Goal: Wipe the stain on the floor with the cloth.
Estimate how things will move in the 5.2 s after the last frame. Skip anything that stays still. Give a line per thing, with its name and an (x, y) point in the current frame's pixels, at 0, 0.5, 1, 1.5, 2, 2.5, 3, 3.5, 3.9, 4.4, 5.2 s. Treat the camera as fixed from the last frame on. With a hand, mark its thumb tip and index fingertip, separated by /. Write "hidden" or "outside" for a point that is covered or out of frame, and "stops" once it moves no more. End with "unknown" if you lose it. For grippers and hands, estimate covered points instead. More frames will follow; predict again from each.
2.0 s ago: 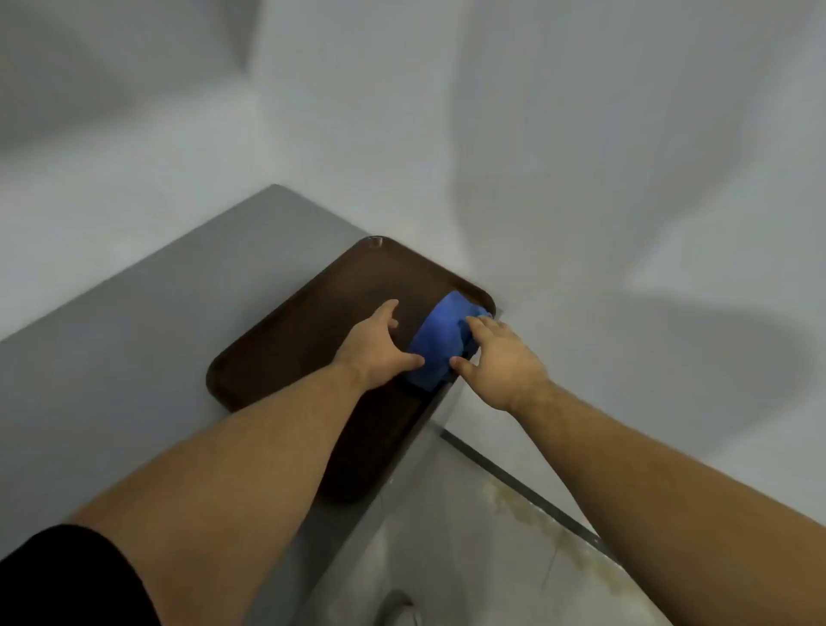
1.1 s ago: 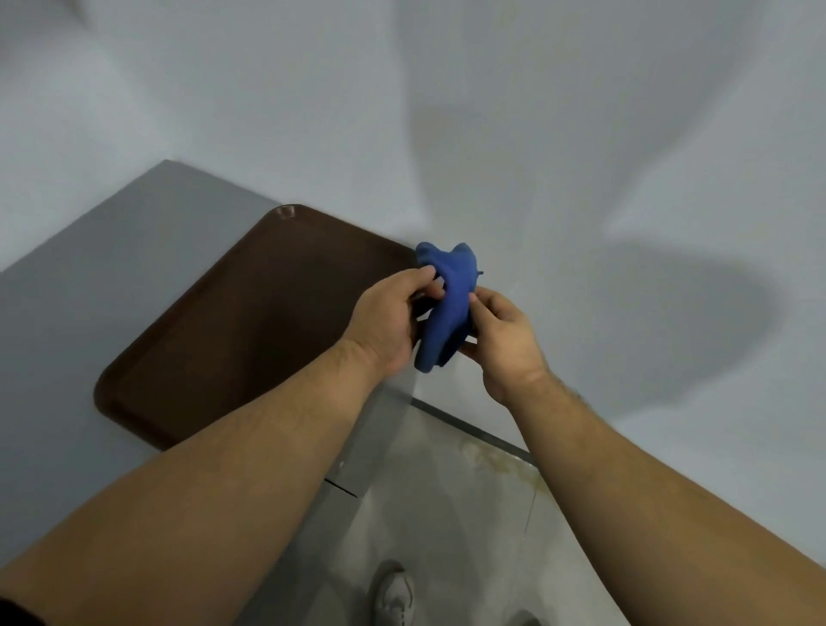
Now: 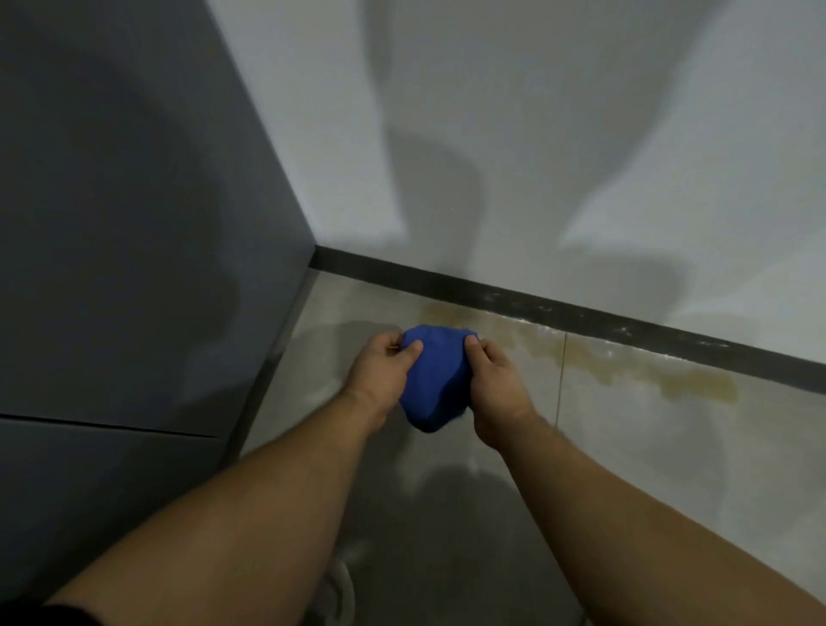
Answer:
blue cloth: (436, 376) (443, 371) (442, 366) (446, 362) (448, 351) (436, 337) (433, 339) (451, 339) (474, 346) (510, 361) (521, 365)
left hand: (420, 338)/(419, 341) (423, 367)/(416, 332) (424, 374)/(422, 341) (386, 354)/(387, 330) (398, 354)/(390, 325) (405, 350)/(391, 320) (404, 357)/(390, 318) (405, 356)/(392, 319) (417, 358)/(407, 327) (441, 361)/(433, 329) (443, 361)/(432, 328)
right hand: (471, 336)/(458, 342) (457, 374)/(477, 349) (460, 376)/(471, 341) (433, 373)/(437, 341) (432, 356)/(444, 326) (424, 340)/(423, 310) (420, 343)/(415, 311) (434, 340)/(441, 307) (453, 342)/(468, 314) (497, 354)/(514, 331) (508, 362)/(518, 337)

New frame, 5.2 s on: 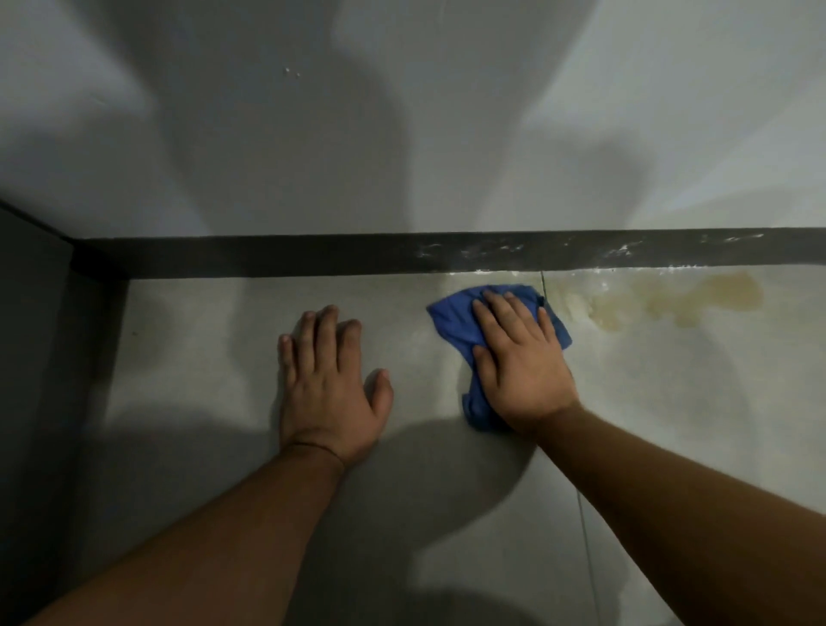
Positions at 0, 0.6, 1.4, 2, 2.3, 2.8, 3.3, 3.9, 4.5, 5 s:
blue cloth: (497, 342) (519, 326) (407, 320) (408, 326) (454, 321) (425, 319) (546, 317) (598, 330) (579, 322) (593, 311)
left hand: (381, 374)/(351, 324) (379, 374)/(350, 327) (375, 373)/(346, 325) (375, 371)/(344, 325) (373, 374)/(346, 324) (374, 370)/(345, 323) (378, 373)/(350, 328) (515, 371)/(502, 319) (510, 374)/(499, 323) (509, 375)/(499, 323)
right hand: (479, 344)/(482, 301) (502, 320)/(521, 286) (382, 327)/(365, 286) (384, 337)/(365, 297) (439, 324)/(430, 283) (412, 321)/(390, 285) (536, 314)/(525, 278) (585, 323)/(589, 286) (555, 321)/(550, 286) (586, 311)/(575, 278)

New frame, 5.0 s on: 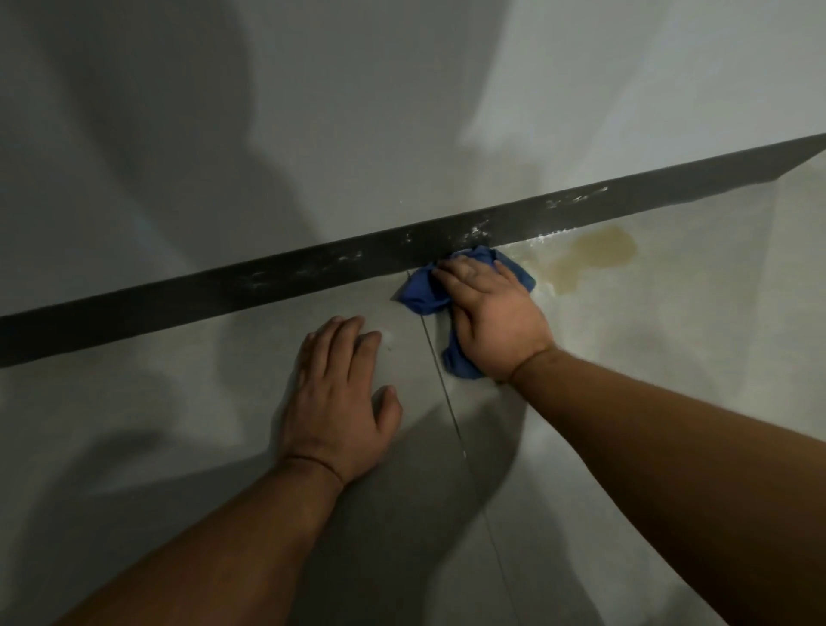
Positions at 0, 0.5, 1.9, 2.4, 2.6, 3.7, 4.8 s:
blue cloth: (466, 301) (456, 309) (504, 317) (544, 308) (579, 307) (619, 312) (579, 276)
left hand: (387, 391)/(370, 336) (388, 390)/(369, 337) (442, 371)/(430, 321) stops
right hand: (457, 302)/(442, 269) (446, 313)/(429, 278) (474, 303)/(492, 271) (523, 292)/(534, 259) (556, 289)/(580, 255) (593, 291)/(627, 261) (561, 258)/(583, 227)

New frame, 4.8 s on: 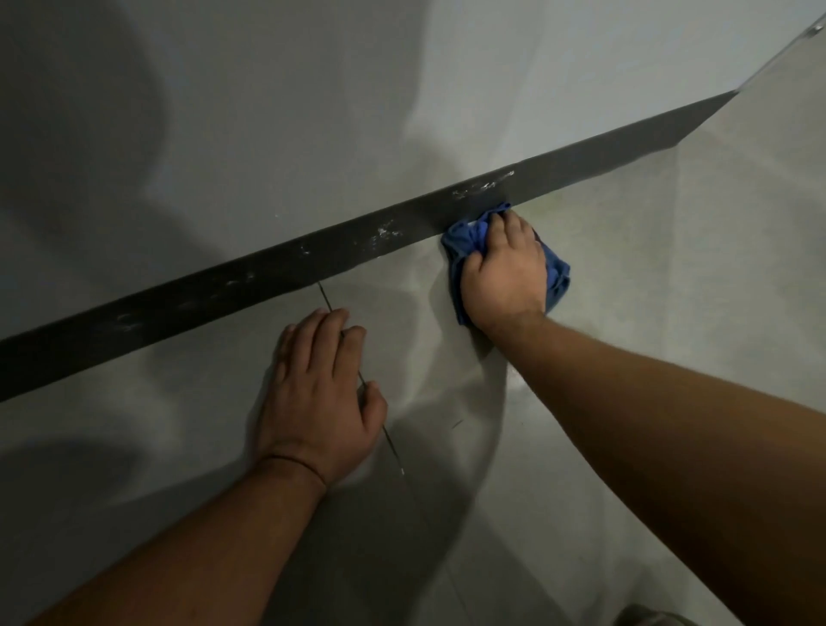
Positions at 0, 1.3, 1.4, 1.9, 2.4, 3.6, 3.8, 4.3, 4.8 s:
blue cloth: (501, 265) (411, 291) (416, 291) (522, 263) (423, 308) (273, 365) (288, 362) (119, 476) (203, 461)
left hand: (368, 386)/(350, 333) (370, 390)/(351, 333) (367, 393)/(350, 334) (367, 392)/(352, 334) (235, 435)/(217, 374) (176, 481)/(148, 407) (138, 506)/(116, 429) (2, 572)/outside (90, 573)/(59, 500)
right hand: (479, 249)/(499, 214) (372, 314)/(358, 274) (387, 315)/(372, 274) (499, 252)/(510, 216) (386, 314)/(376, 264) (232, 383)/(235, 325) (235, 375)/(246, 316) (73, 550)/(41, 496) (164, 487)/(159, 409)

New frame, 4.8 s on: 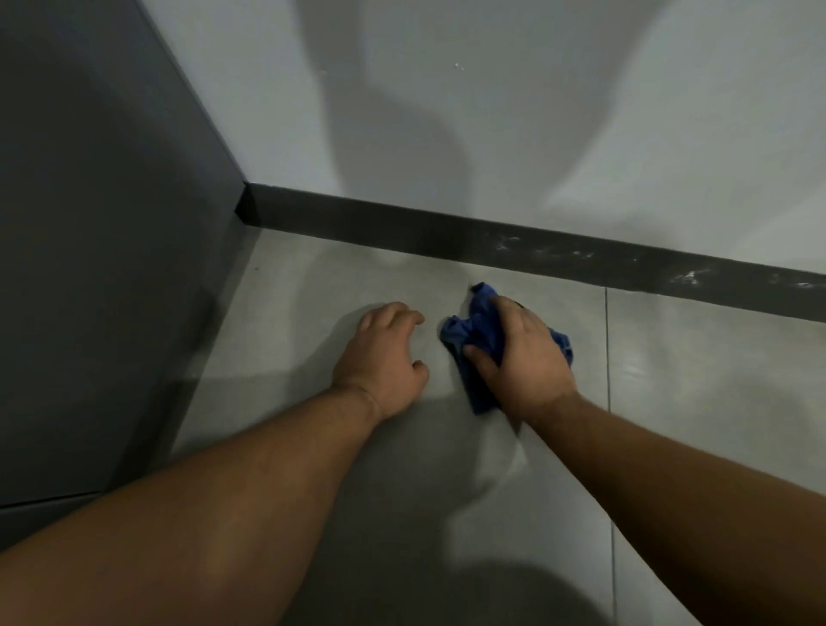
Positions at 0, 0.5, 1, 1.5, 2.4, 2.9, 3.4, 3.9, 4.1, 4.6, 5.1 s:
blue cloth: (497, 346) (482, 254) (526, 259) (425, 240) (544, 294) (574, 291) (619, 283) (642, 285) (705, 292) (686, 294) (708, 300)
left hand: (418, 363)/(418, 316) (428, 380)/(428, 317) (424, 372)/(430, 320) (427, 376)/(425, 319) (473, 354)/(462, 312) (473, 361)/(460, 314) (474, 362)/(460, 314) (506, 362)/(491, 320) (572, 368)/(562, 326) (579, 381)/(565, 334) (578, 378)/(564, 333)
right hand: (470, 345)/(491, 301) (460, 274)/(441, 255) (530, 272)/(523, 254) (418, 248)/(416, 221) (531, 306)/(543, 279) (592, 286)/(593, 272) (635, 282)/(647, 274) (655, 292)/(671, 279) (709, 302)/(734, 286) (699, 299)/(716, 286) (717, 304)/(731, 290)

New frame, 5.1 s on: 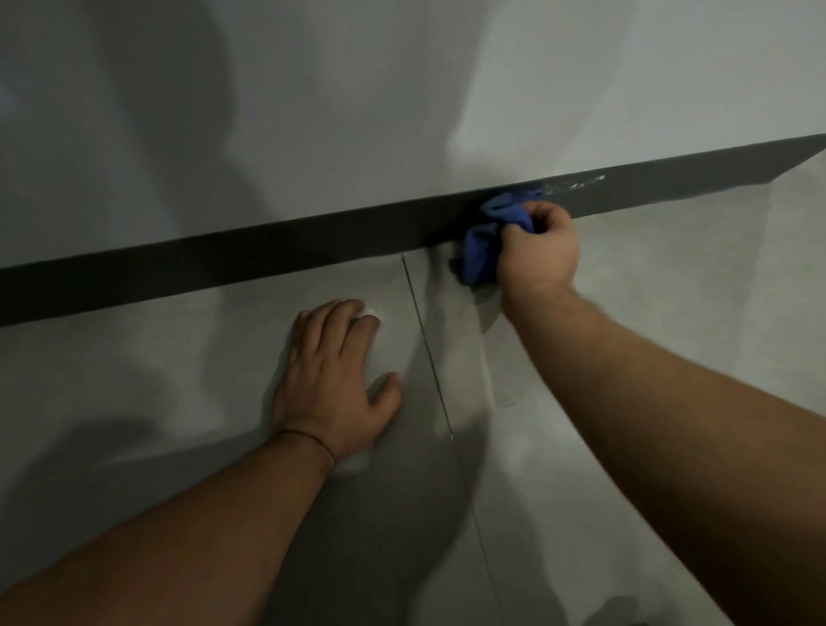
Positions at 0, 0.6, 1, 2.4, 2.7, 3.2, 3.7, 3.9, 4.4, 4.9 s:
blue cloth: (498, 234) (527, 218) (560, 203) (497, 270) (488, 276) (350, 309) (256, 422) (309, 410) (393, 311) (523, 273)
left hand: (393, 378)/(370, 326) (395, 378)/(370, 327) (392, 379)/(369, 327) (390, 379)/(369, 327) (387, 373)/(368, 324) (184, 405)/(181, 369) (125, 373)/(147, 352) (193, 384)/(206, 357) (301, 384)/(289, 334) (300, 387)/(287, 336)
right hand: (508, 235)/(514, 216) (534, 219)/(546, 203) (576, 201)/(581, 185) (474, 289)/(486, 245) (472, 268)/(471, 245) (333, 312)/(336, 274) (176, 453)/(155, 404) (264, 429)/(245, 383) (365, 347)/(357, 281) (505, 276)/(504, 242)

